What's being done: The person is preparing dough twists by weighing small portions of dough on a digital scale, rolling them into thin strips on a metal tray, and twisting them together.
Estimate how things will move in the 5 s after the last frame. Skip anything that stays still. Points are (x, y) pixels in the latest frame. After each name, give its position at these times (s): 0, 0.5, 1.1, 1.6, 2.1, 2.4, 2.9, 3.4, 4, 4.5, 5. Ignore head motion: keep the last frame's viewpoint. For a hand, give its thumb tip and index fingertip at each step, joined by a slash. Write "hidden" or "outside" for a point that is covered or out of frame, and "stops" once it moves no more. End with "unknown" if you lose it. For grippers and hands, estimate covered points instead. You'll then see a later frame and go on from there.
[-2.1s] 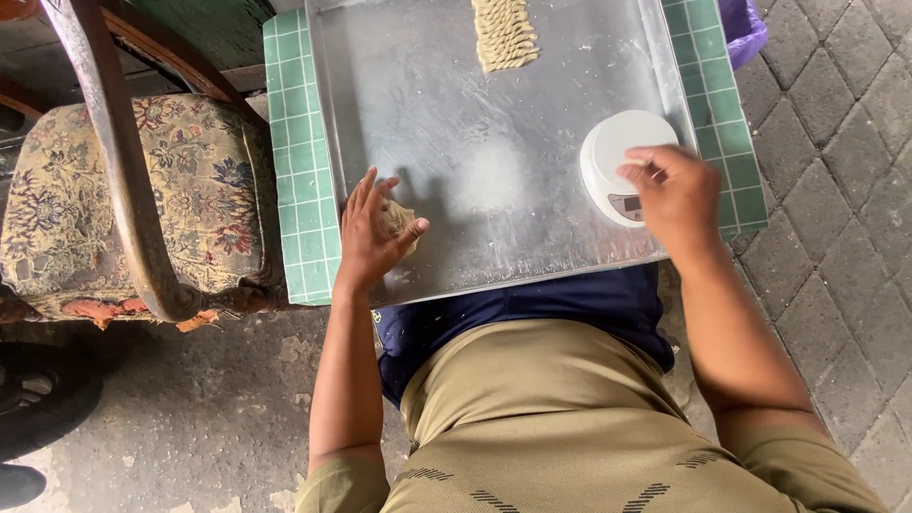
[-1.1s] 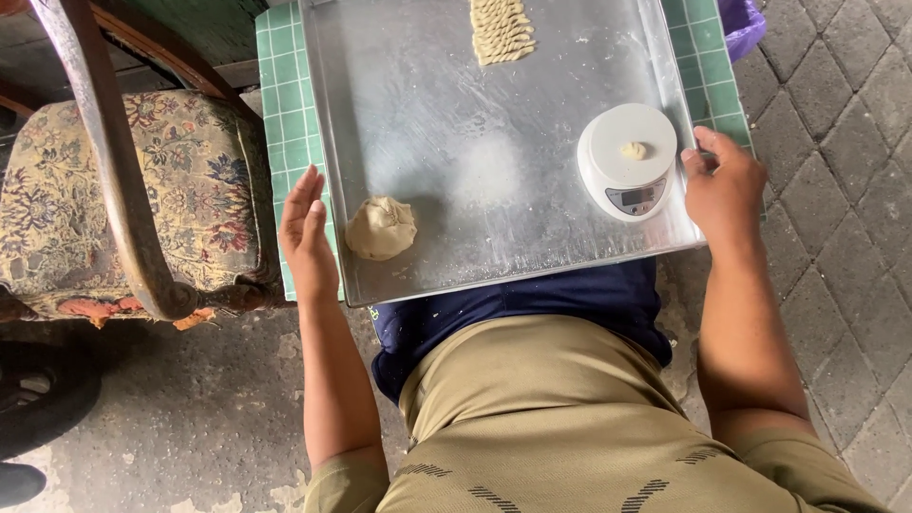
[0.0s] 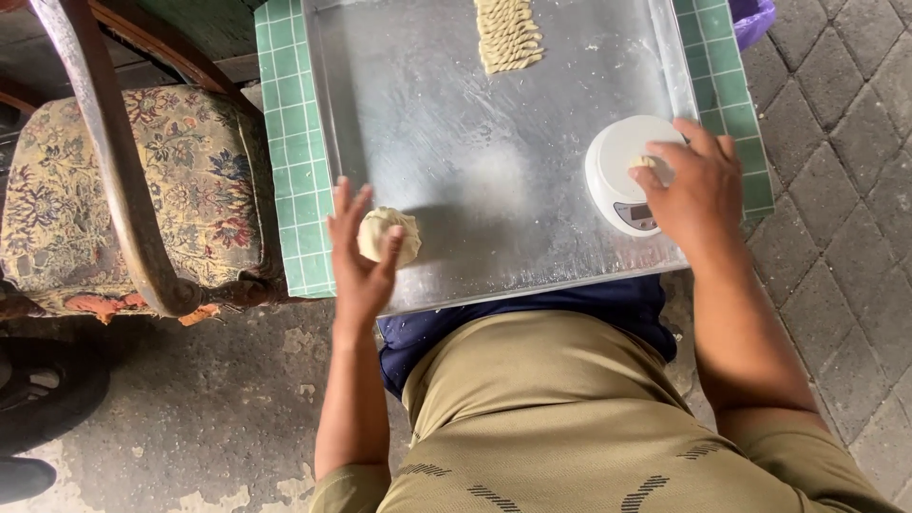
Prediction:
small piece of dough: (644, 162) (580, 213) (556, 238) (653, 164) (646, 162) (646, 162) (646, 162) (646, 162) (625, 173) (529, 241) (528, 253)
left hand: (402, 227)/(371, 186) (560, 237)/(561, 210) (529, 233)/(530, 225) (382, 221)/(384, 213) (382, 232)/(382, 209) (375, 234)/(392, 210) (376, 235)/(392, 208) (377, 234)/(392, 207) (457, 231)/(456, 216) (544, 250)/(536, 230) (536, 248)/(533, 227)
right hand: (638, 171)/(650, 148) (578, 216)/(578, 200) (555, 237)/(550, 238) (653, 167)/(652, 153) (650, 156)/(652, 151) (686, 148)/(688, 136) (704, 143)/(703, 132) (689, 148)/(690, 138) (624, 174)/(626, 167) (528, 237)/(520, 199) (530, 238)/(522, 252)

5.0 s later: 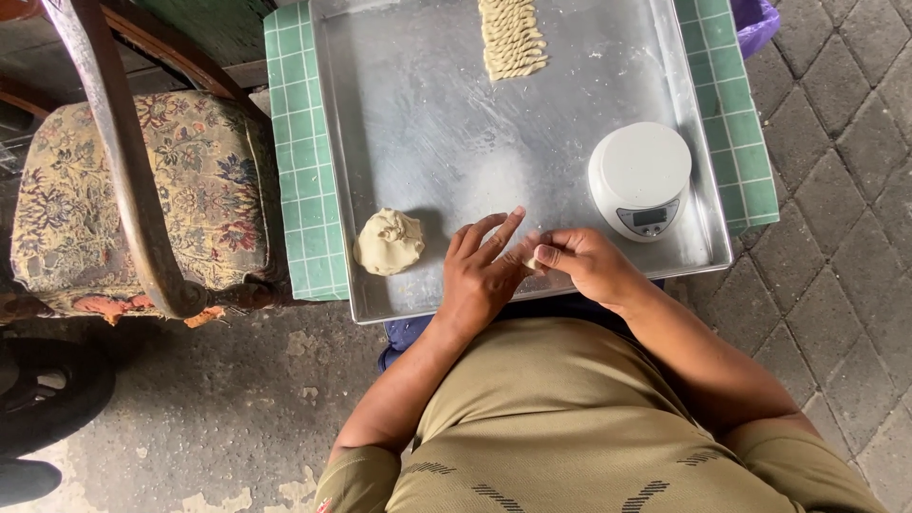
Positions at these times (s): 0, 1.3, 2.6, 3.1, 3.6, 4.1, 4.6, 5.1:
small piece of dough: (532, 261) hidden hidden hidden hidden (485, 176) (493, 172) (496, 180)
left hand: (539, 256)/(537, 235) (544, 302)/(538, 302) (542, 303)/(536, 301) (543, 302)/(536, 300) (544, 302)/(537, 300) (502, 230)/(486, 190) (504, 224)/(489, 176) (503, 231)/(482, 180)
right hand: (534, 246)/(525, 260) (447, 152)/(461, 94) (444, 183)/(449, 125) (441, 190)/(443, 137) (451, 218)/(442, 167) (499, 184)/(483, 148) (508, 203)/(496, 162) (516, 210)/(507, 167)

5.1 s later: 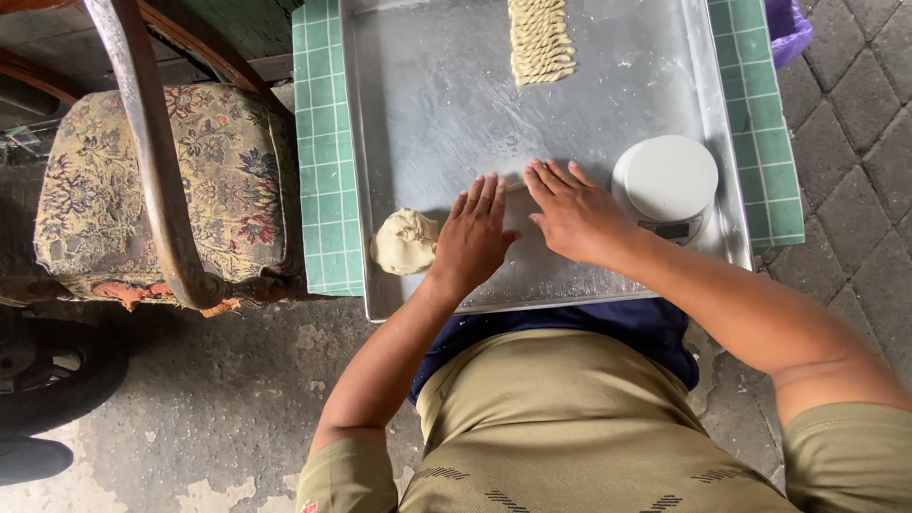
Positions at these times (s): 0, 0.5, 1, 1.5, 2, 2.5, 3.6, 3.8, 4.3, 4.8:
small piece of dough: (516, 185) (518, 188) (520, 191) (523, 194) hidden hidden (529, 219) (529, 214) hidden hidden
left hand: (520, 236)/(502, 185) (534, 244)/(510, 193) (527, 249)/(508, 193) (530, 250)/(508, 195) (539, 257)/(516, 198) (538, 261)/(518, 209) (536, 277)/(516, 223) (539, 269)/(516, 216) (536, 275)/(517, 223) (536, 278)/(518, 229)
right hand: (535, 216)/(527, 173) (544, 234)/(521, 194) (545, 228)/(527, 187) (542, 233)/(536, 191) (538, 232)/(531, 191) (541, 245)/(530, 206) (547, 257)/(543, 217) (545, 246)/(542, 207) (549, 258)/(530, 223) (553, 263)/(532, 222)

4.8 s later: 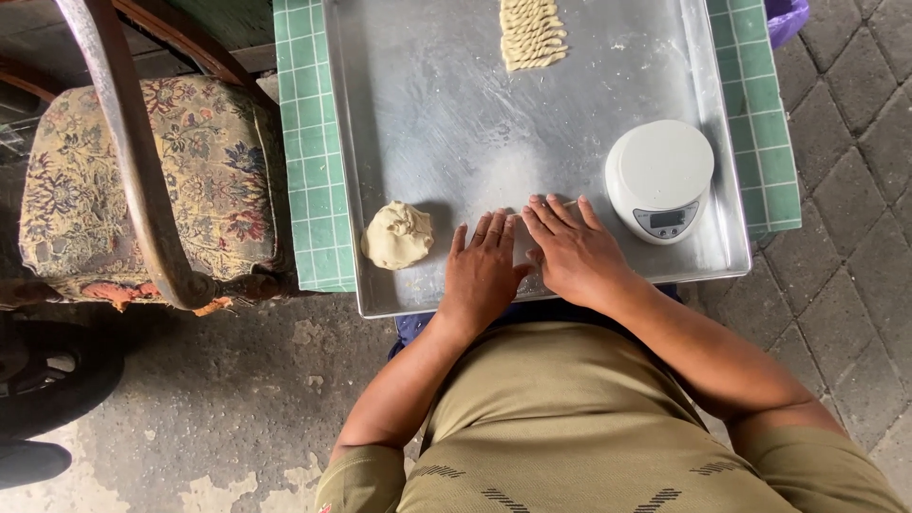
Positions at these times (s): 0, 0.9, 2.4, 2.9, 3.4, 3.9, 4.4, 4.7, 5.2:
small piece of dough: hidden (521, 214) (525, 222) (528, 223) (528, 230) (540, 235) (540, 244) (534, 250) (538, 256)
left hand: (531, 270)/(511, 220) (533, 263)/(508, 218) (484, 236)/(482, 227) (521, 250)/(520, 231) (516, 238)/(525, 213) (530, 228)/(528, 225) (525, 257)/(521, 254) (522, 257)/(518, 240) (525, 263)/(521, 261)
right hand: (547, 254)/(524, 213) (534, 248)/(535, 208) (569, 221)/(572, 217) (539, 235)/(540, 231) (527, 249)/(533, 237) (557, 242)/(556, 239) (553, 242)/(556, 236) (552, 241)/(562, 248) (551, 243)/(576, 256)

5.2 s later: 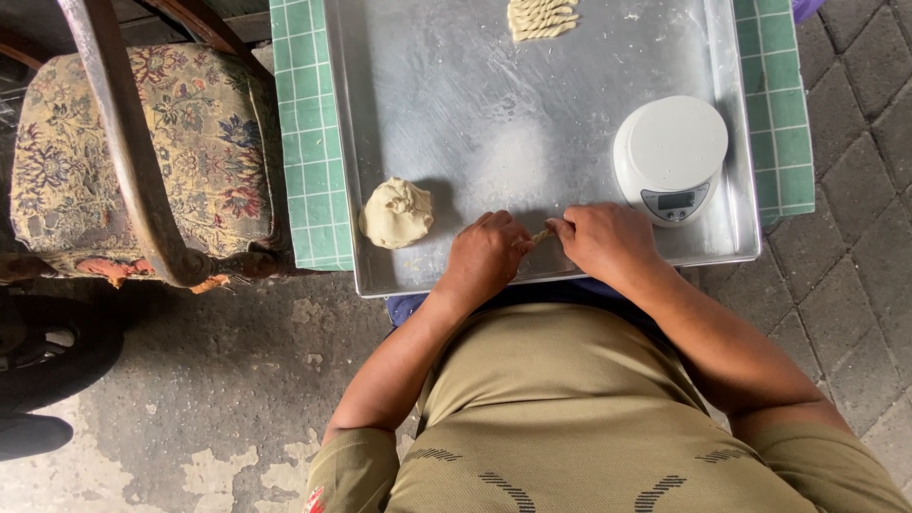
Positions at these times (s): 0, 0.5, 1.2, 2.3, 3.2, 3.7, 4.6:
small piece of dough: (540, 237) (542, 238) (545, 173) (543, 36) (543, 48) stops
left hand: (527, 244)/(523, 242) (522, 249)/(519, 250) (517, 175)/(516, 178) (502, 43)/(504, 58) (452, 244)/(414, 189) (425, 219)/(412, 191) (416, 208)/(407, 188)
right hand: (554, 223)/(580, 238) (558, 223)/(568, 224) (574, 177)/(575, 176) (587, 43)/(580, 49) (508, 301)/(518, 289) stops

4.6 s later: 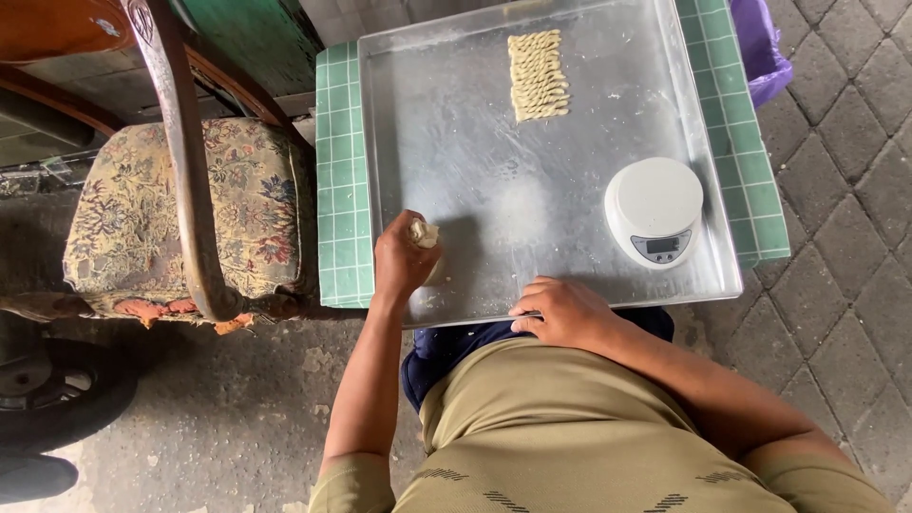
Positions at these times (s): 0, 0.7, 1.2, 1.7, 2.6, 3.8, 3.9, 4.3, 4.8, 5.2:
large lump of dough: (420, 245) (429, 233) (434, 242) (431, 240) (435, 238) (413, 205) (434, 211) (439, 222) (441, 222) (438, 213)
left hand: (432, 246)/(425, 228) (422, 214)/(426, 216) (444, 244)/(436, 237) (441, 227)/(435, 203) (441, 228)/(440, 209) (380, 192)/(365, 162) (421, 201)/(429, 184) (446, 223)/(454, 207) (461, 221)/(448, 214) (452, 192)/(437, 195)

